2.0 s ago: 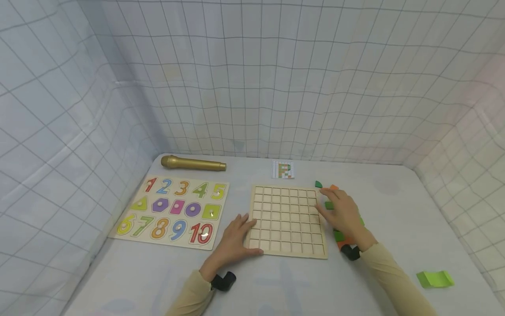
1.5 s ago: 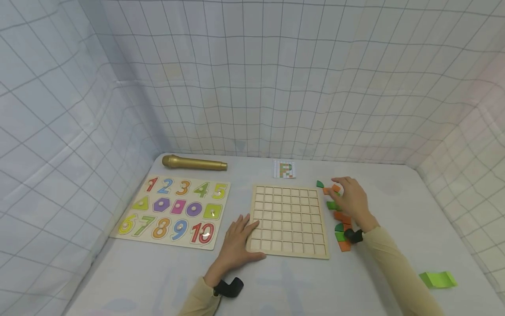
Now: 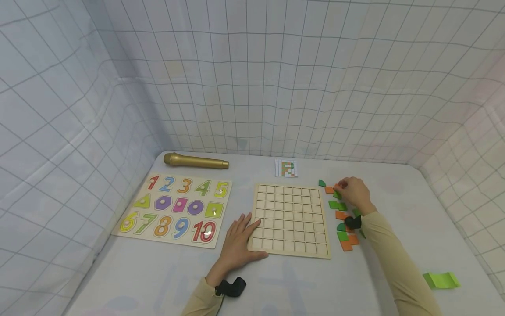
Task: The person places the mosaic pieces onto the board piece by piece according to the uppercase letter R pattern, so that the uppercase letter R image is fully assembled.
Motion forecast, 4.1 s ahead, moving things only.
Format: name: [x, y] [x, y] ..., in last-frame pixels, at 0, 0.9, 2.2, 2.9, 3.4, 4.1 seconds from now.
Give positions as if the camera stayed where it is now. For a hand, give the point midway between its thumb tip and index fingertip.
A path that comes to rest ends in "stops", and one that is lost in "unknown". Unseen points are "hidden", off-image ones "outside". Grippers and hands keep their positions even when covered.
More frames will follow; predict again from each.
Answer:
orange square mosaic tile: [338, 187] [337, 186] [282, 195] [280, 197] stops
right hand: [329, 187] [328, 187] [273, 194] stops

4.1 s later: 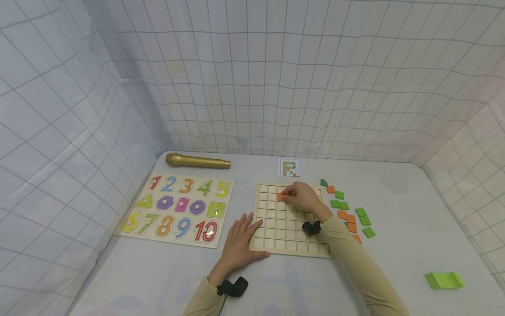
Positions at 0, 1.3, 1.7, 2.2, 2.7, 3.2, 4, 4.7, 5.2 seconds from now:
green square mosaic tile: [339, 195] [339, 195] [339, 195] [339, 195] [340, 193] [340, 194] [340, 193] [301, 194] [283, 202]
right hand: [273, 196] [322, 177] [328, 180] [330, 188] [330, 192] [330, 194] [329, 193] [291, 194] [274, 200]

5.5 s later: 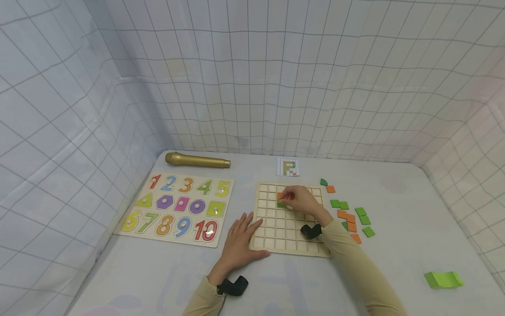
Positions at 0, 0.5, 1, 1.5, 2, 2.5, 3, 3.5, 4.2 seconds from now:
right hand: [272, 201] [272, 203] [273, 203] [273, 204] [277, 200] [296, 186] [313, 179] [321, 181] [322, 187]

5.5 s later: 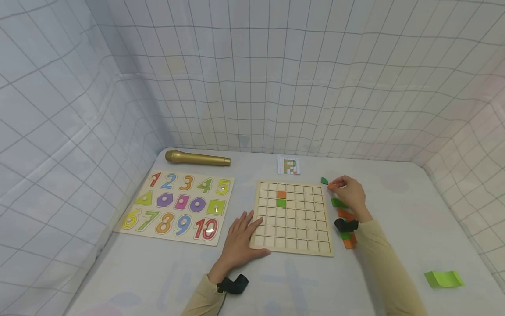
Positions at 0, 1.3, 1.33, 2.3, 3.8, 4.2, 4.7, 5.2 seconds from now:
orange square mosaic tile: [331, 187] [281, 210] stops
right hand: [323, 186] [274, 208] [274, 208] [273, 211] [310, 186] [325, 184] [326, 190] [327, 196]

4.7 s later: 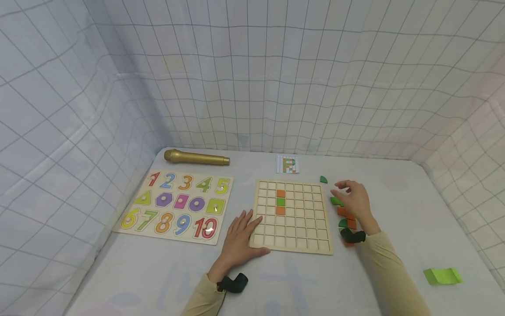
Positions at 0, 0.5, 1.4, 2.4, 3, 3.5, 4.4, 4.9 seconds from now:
green square mosaic tile: [335, 201] [335, 201] [336, 200] [330, 199] [297, 207] [282, 215] [280, 220] [280, 220]
right hand: [325, 188] [326, 194] [325, 200] [322, 199] [289, 206] [274, 214] stops

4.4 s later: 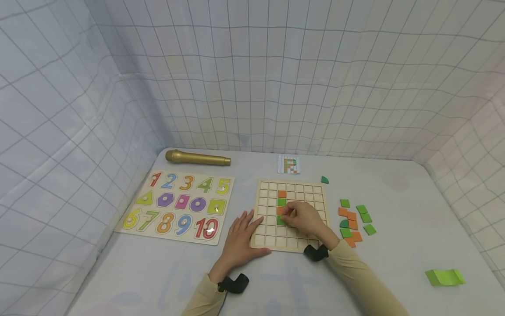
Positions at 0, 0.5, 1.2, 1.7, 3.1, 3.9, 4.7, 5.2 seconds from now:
right hand: [273, 218] [274, 218] [274, 219] [281, 213] [333, 202] [335, 211] [332, 212] [330, 212]

